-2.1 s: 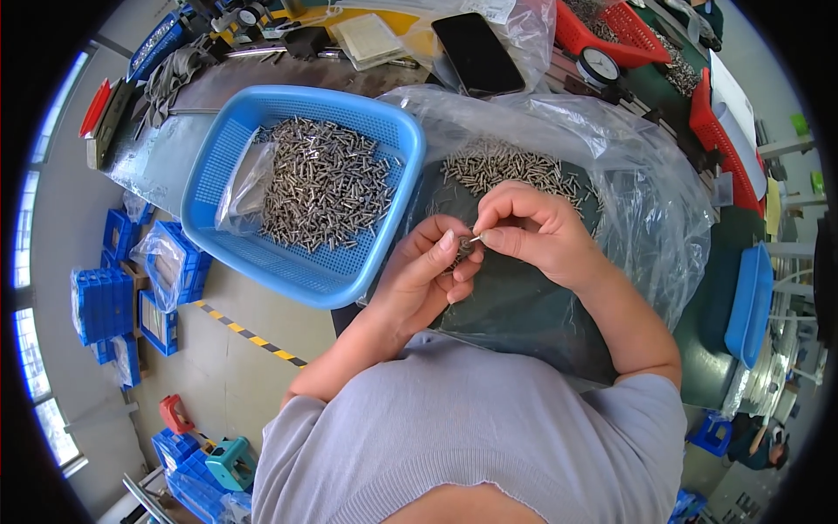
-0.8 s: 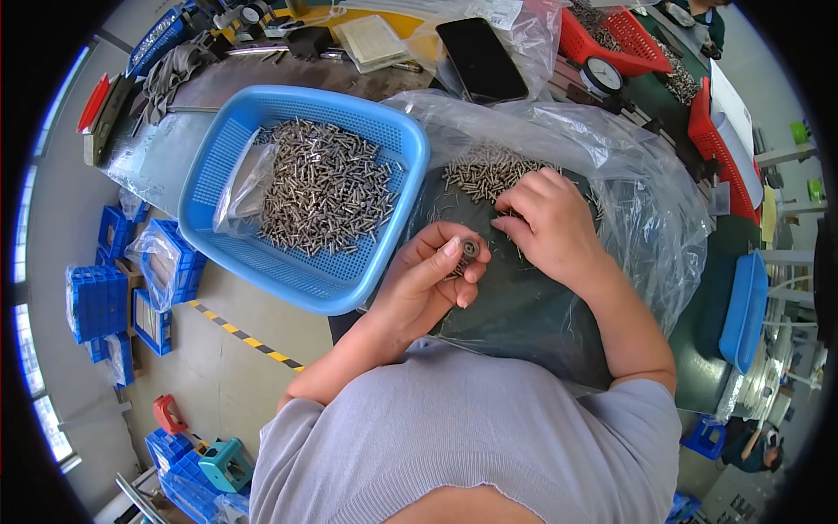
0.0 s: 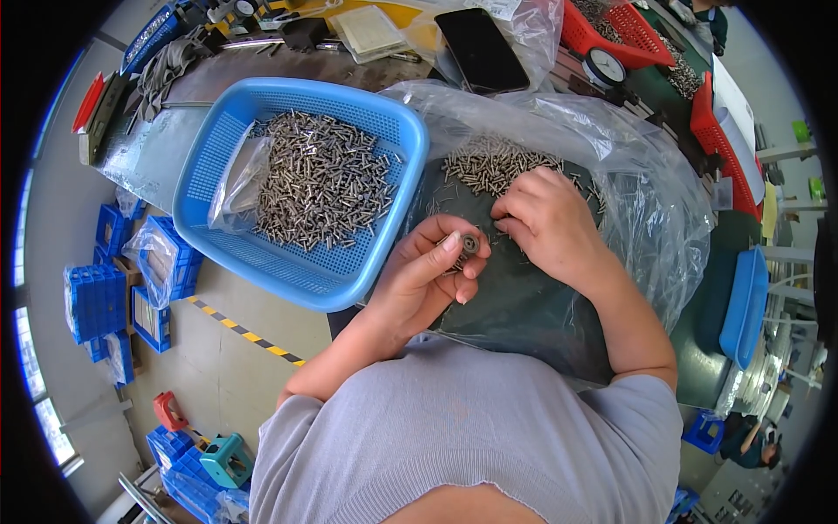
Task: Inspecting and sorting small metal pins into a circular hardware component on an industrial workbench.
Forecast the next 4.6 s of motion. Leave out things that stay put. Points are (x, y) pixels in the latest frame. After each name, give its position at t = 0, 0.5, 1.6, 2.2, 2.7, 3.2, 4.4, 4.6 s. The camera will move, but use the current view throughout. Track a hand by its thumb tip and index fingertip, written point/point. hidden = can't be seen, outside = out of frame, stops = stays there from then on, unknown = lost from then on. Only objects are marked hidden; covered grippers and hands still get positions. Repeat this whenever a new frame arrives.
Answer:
right hand: (509, 222)/(508, 214) (511, 225)/(507, 213) (487, 250)/(496, 241) (490, 245)/(486, 224) (506, 234)/(506, 220) (508, 233)/(510, 220) (484, 258)/(487, 241) (489, 253)/(490, 235)

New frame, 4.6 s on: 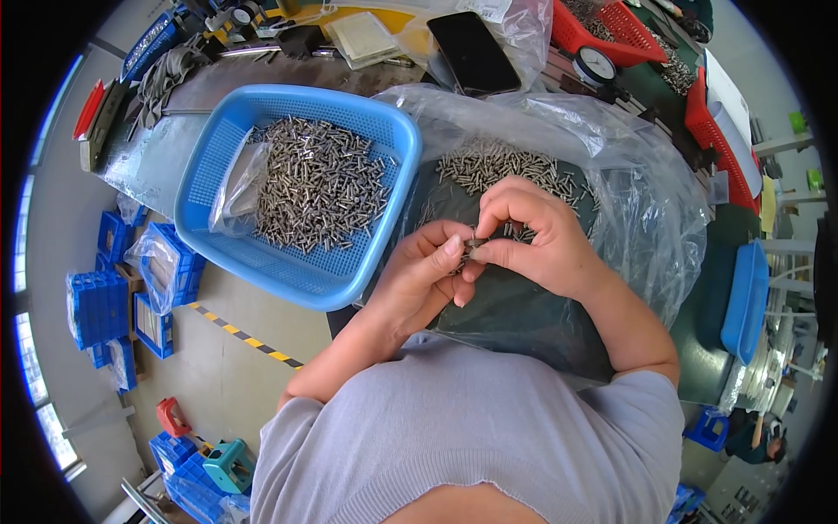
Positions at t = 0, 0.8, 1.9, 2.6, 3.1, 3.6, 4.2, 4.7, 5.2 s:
right hand: (484, 252)/(484, 234) (509, 224)/(510, 215) (483, 249)/(490, 234) (503, 227)/(510, 213) (498, 232)/(500, 225) (486, 247)/(486, 239) (500, 235)/(501, 220) (497, 210)/(498, 199) (483, 237)/(481, 237)

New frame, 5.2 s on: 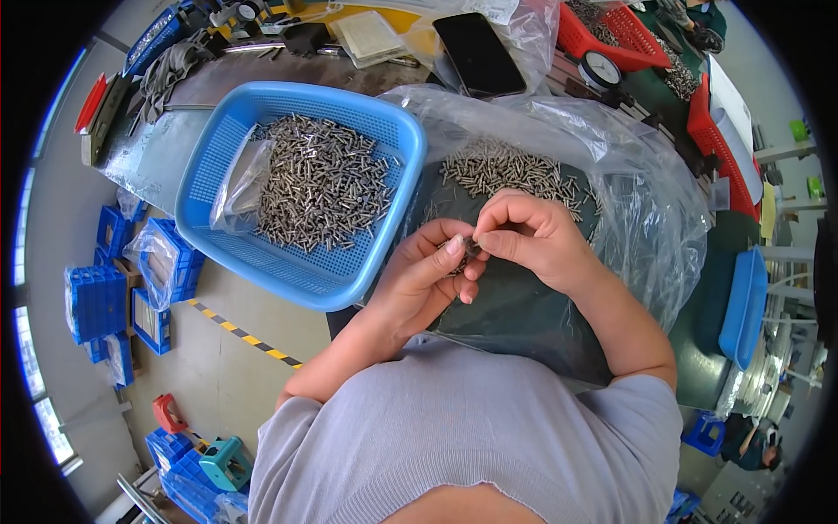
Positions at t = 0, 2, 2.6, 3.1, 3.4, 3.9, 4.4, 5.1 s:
small metal pin: hidden hidden (490, 237) (476, 249) hidden hidden hidden hidden
right hand: (484, 238)/(483, 239) (507, 231)/(509, 215) (502, 239)/(496, 230) (488, 254)/(484, 243) (482, 264)/(481, 246) (501, 235)/(501, 225) (498, 229)/(498, 217) (479, 254)/(486, 244)

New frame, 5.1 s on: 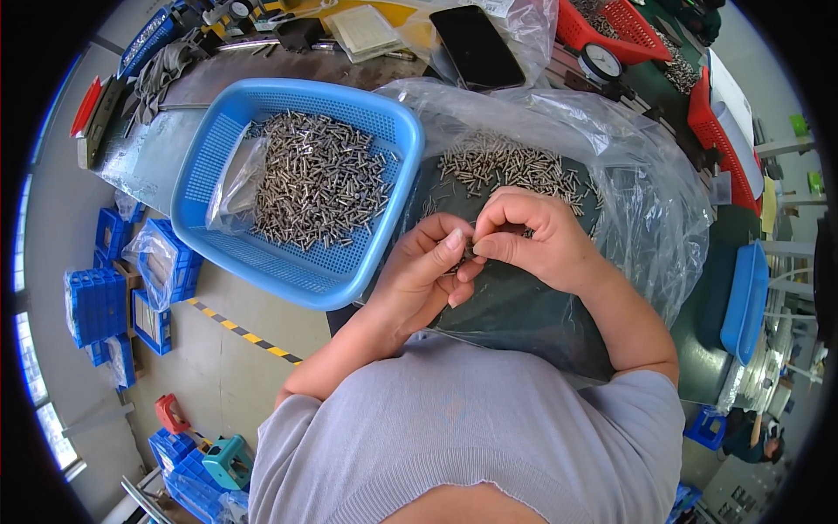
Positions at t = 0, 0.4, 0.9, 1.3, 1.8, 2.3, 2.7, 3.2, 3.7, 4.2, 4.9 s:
small metal pin: hidden hidden hidden (491, 204) (471, 240) (467, 240) (466, 239) (473, 234) (470, 238) hidden hidden
right hand: (480, 251)/(487, 240) (482, 246)/(489, 228) (496, 210)/(501, 198) (498, 211)/(503, 202) (483, 239)/(489, 230) (478, 240)/(483, 230) (479, 236)/(481, 228) (482, 226)/(483, 226) (477, 233)/(483, 230) (482, 234)/(476, 217) (488, 255)/(500, 237)

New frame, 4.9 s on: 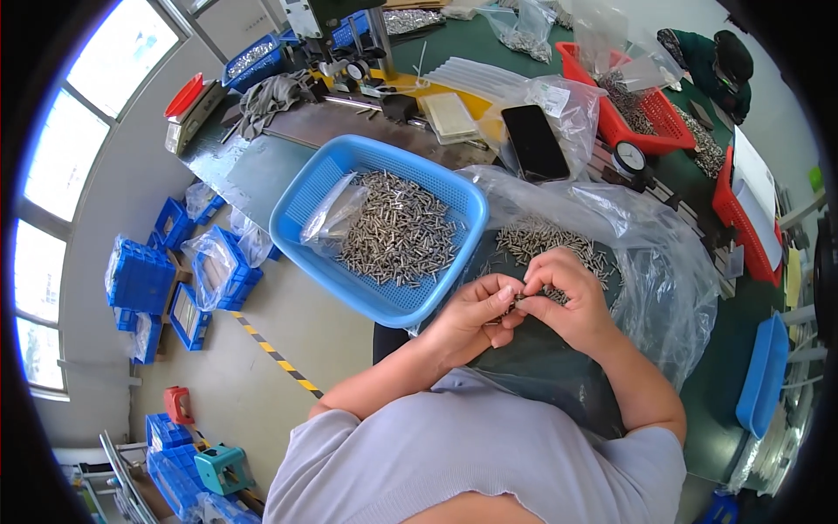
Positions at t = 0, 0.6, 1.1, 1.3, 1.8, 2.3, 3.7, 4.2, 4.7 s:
small round metal ring gauge: (516, 300) (506, 284) (387, 198) (380, 191) (528, 320) (514, 294) stops
small metal pin: hidden hidden hidden hidden hidden hidden hidden (525, 277) (518, 294)
left hand: (509, 285)/(523, 290) (490, 280)/(508, 270) (393, 205)/(394, 187) (377, 194)/(381, 181) (520, 314)/(529, 309) (501, 288)/(516, 285) (502, 287)/(516, 289) (509, 296)/(519, 291) (505, 293)/(517, 291)
right hand: (525, 307)/(536, 292) (541, 265)/(542, 258) (531, 287)/(533, 283) (546, 264)/(546, 260) (534, 273)/(534, 260) (536, 273)/(539, 266) (530, 278)/(527, 263) (534, 278)/(534, 273) (527, 297)/(526, 291)

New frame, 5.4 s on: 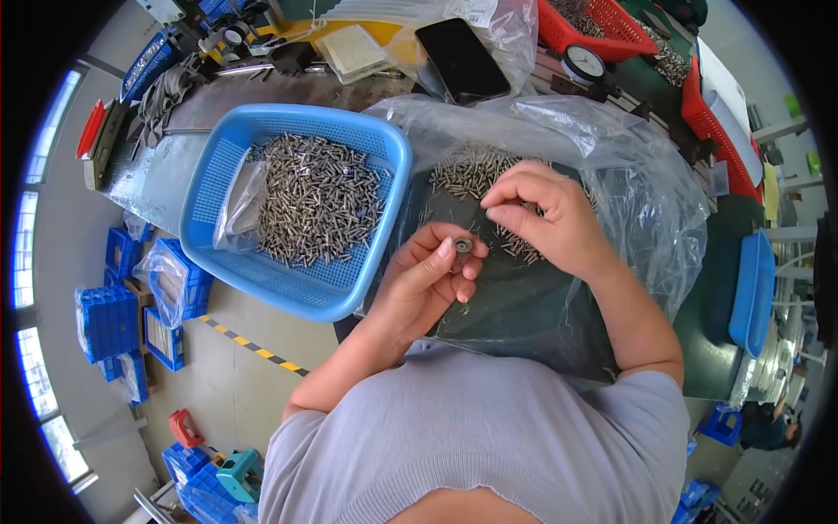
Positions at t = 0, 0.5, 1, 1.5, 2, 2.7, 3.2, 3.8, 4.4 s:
small round metal ring gauge: (462, 245) (466, 250) (467, 252) (464, 253) (455, 266) (447, 267) (453, 234) (444, 226) (452, 253)
small metal pin: hidden (476, 221) (469, 246) (465, 247) hidden hidden hidden hidden hidden
left hand: (445, 239)/(465, 237) (454, 248)/(468, 241) (449, 244)/(468, 241) (449, 244)/(469, 243) (442, 255)/(461, 254) (437, 248)/(456, 252) (436, 227)/(458, 222) (425, 219)/(452, 213) (431, 240)/(453, 235)
right hand: (501, 219)/(499, 207) (492, 216)/(499, 206) (478, 244)/(478, 239) (474, 249)/(477, 245) (467, 264)/(471, 257) (460, 267)/(467, 249) (514, 214)/(507, 201) (508, 220)/(505, 211) (487, 234)/(496, 237)

